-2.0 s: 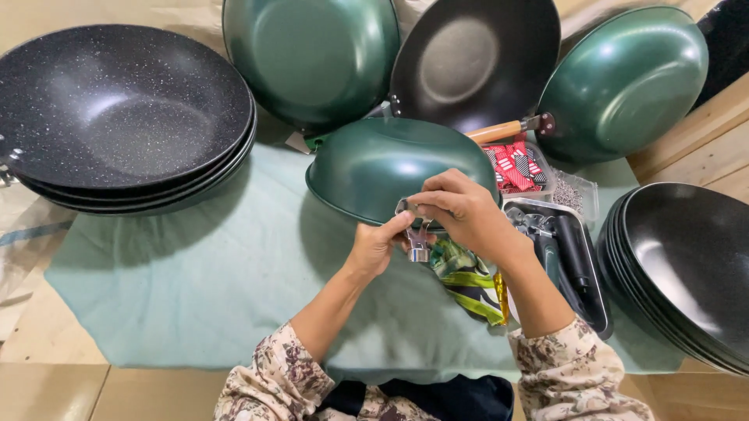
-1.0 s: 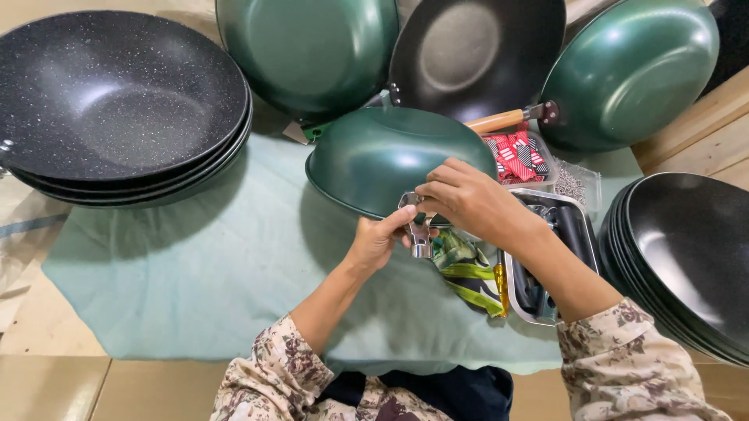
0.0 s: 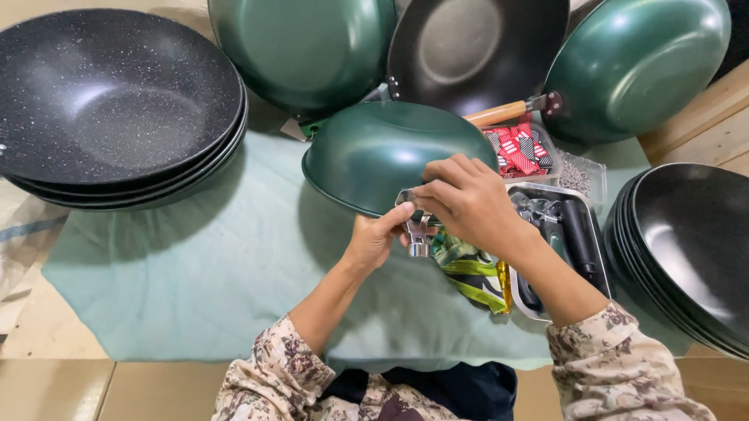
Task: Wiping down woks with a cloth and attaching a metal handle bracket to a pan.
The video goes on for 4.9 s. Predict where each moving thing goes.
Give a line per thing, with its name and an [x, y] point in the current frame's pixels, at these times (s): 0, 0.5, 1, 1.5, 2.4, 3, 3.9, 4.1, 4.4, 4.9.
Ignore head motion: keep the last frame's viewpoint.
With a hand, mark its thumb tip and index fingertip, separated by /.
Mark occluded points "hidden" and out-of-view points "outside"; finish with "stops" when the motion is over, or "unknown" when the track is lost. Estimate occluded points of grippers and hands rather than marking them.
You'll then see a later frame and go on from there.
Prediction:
green wok: [396, 152] [406, 154] [409, 156] [412, 156] [409, 157] stops
right hand: [413, 193]/[419, 192] [497, 211]/[494, 214] [478, 212]/[479, 211] [472, 209]/[477, 200] [471, 212]/[474, 207] [428, 221]/[432, 213] [421, 223]/[420, 203] [423, 216]/[422, 202] [426, 212]/[425, 196] [423, 217]/[421, 205]

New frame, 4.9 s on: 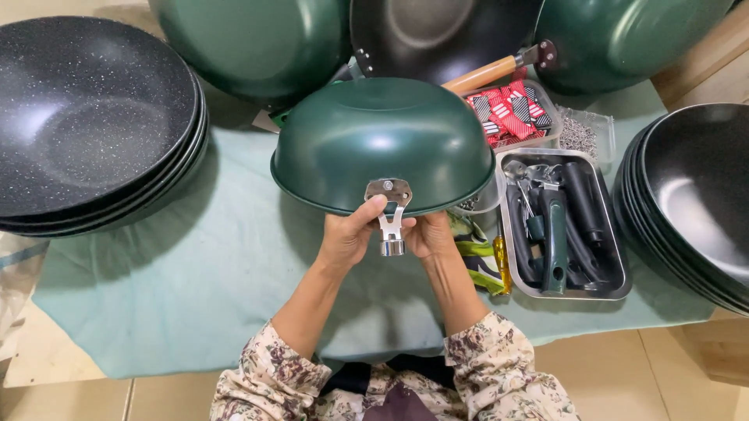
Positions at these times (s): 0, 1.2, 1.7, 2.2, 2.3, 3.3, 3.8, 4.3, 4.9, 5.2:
metal handle bracket: [390, 216] [393, 209] stops
small silver nut: [387, 185] [390, 177] stops
small silver nut: hidden hidden hidden hidden hidden hidden [487, 180] [404, 189] stops
right hand: [413, 198]/[409, 187] [450, 183]/[436, 187] [474, 169]/[474, 155] [463, 171]/[469, 164] [462, 170]/[469, 163] [474, 189]/[477, 176] [420, 180]/[420, 164] [408, 185]/[407, 175] [405, 185]/[406, 180] [413, 185]/[406, 185]

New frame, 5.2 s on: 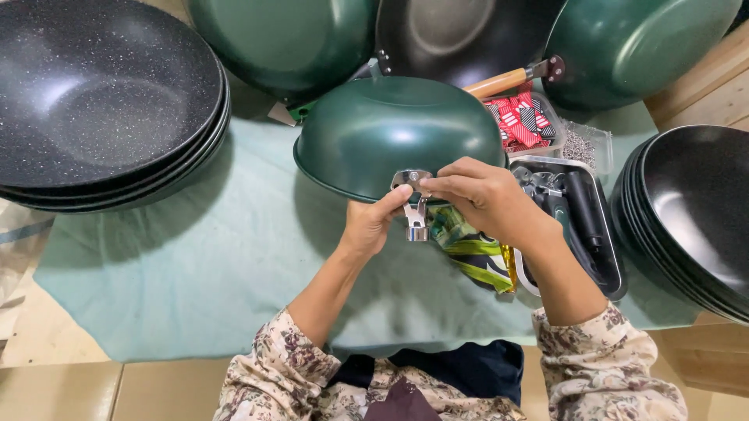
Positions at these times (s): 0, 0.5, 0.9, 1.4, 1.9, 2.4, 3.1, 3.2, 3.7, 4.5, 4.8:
small silver nut: [424, 187] [423, 188] [423, 189] [427, 191] [428, 190] [428, 190] [433, 180] stops
left hand: [411, 188]/[404, 165] [408, 189]/[401, 168] [413, 189]/[406, 166] [407, 191]/[400, 170] [408, 190]/[400, 168] [407, 192]/[400, 170] [400, 192]/[399, 170] [396, 194]/[396, 171] [393, 192]/[396, 175] [395, 188]/[396, 174] [397, 186]/[399, 186]
right hand: [437, 188]/[429, 188] [431, 192]/[432, 182] [438, 187]/[430, 187] [428, 195]/[436, 178] [475, 189]/[442, 201] [474, 190]/[441, 197] [512, 202]/[494, 203] [499, 197]/[492, 196] [467, 185]/[470, 178] [475, 192]/[485, 188] [470, 193]/[474, 190]

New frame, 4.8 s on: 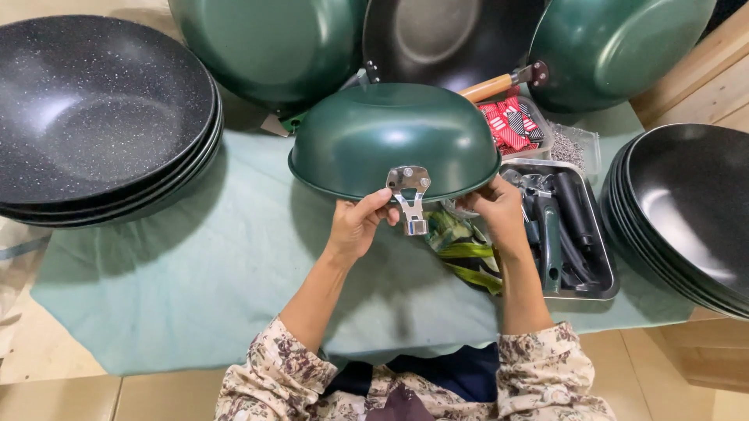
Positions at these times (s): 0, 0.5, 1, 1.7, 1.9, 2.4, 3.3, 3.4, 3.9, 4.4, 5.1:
left hand: [385, 192]/[387, 191] [384, 190]/[386, 193] [386, 190]/[382, 195] [385, 193]/[384, 183] [384, 194]/[383, 180] [383, 195]/[380, 179] [383, 196]/[381, 179] [383, 196]/[380, 180] [387, 194]/[381, 174] stops
right hand: [459, 196]/[463, 193] [413, 191]/[421, 173] [407, 193]/[413, 172] [453, 226]/[457, 202] [416, 204]/[421, 176] [412, 205]/[416, 173] [464, 173]/[469, 173] [461, 171]/[468, 171] [484, 187]/[492, 182] [402, 182]/[396, 176] [382, 178]/[393, 180]

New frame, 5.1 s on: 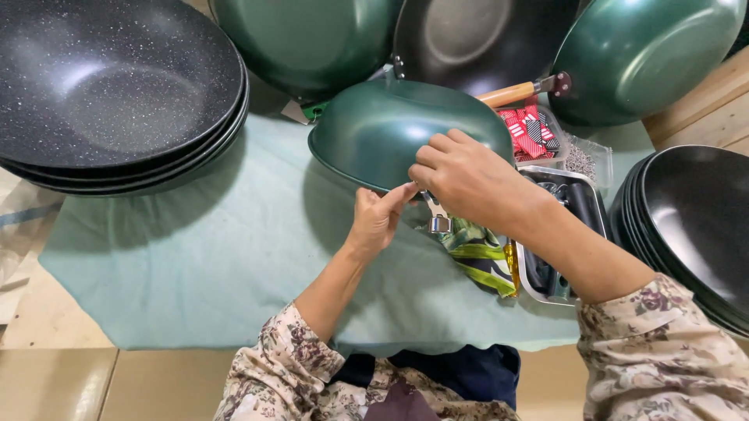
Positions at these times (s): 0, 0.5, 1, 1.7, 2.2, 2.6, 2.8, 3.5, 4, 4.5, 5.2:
small silver nut: hidden hidden hidden [418, 182] [419, 180] [374, 327] hidden hidden hidden [469, 246] hidden
left hand: [412, 188]/[406, 165] [412, 189]/[408, 172] [415, 188]/[410, 174] [412, 191]/[407, 178] [414, 190]/[407, 175] [412, 192]/[404, 173] [408, 191]/[407, 182] [409, 194]/[406, 188] [412, 194]/[411, 188] [418, 193]/[411, 175] [416, 195]/[411, 176]
right hand: [414, 173]/[423, 176] [415, 180]/[425, 180] [413, 182]/[422, 179] [438, 172]/[426, 176] [443, 178]/[430, 177] [442, 274]/[432, 265] [371, 341]/[355, 316] [410, 342]/[391, 327] [409, 329]/[407, 318] [468, 254]/[470, 241] [417, 188]/[426, 181]

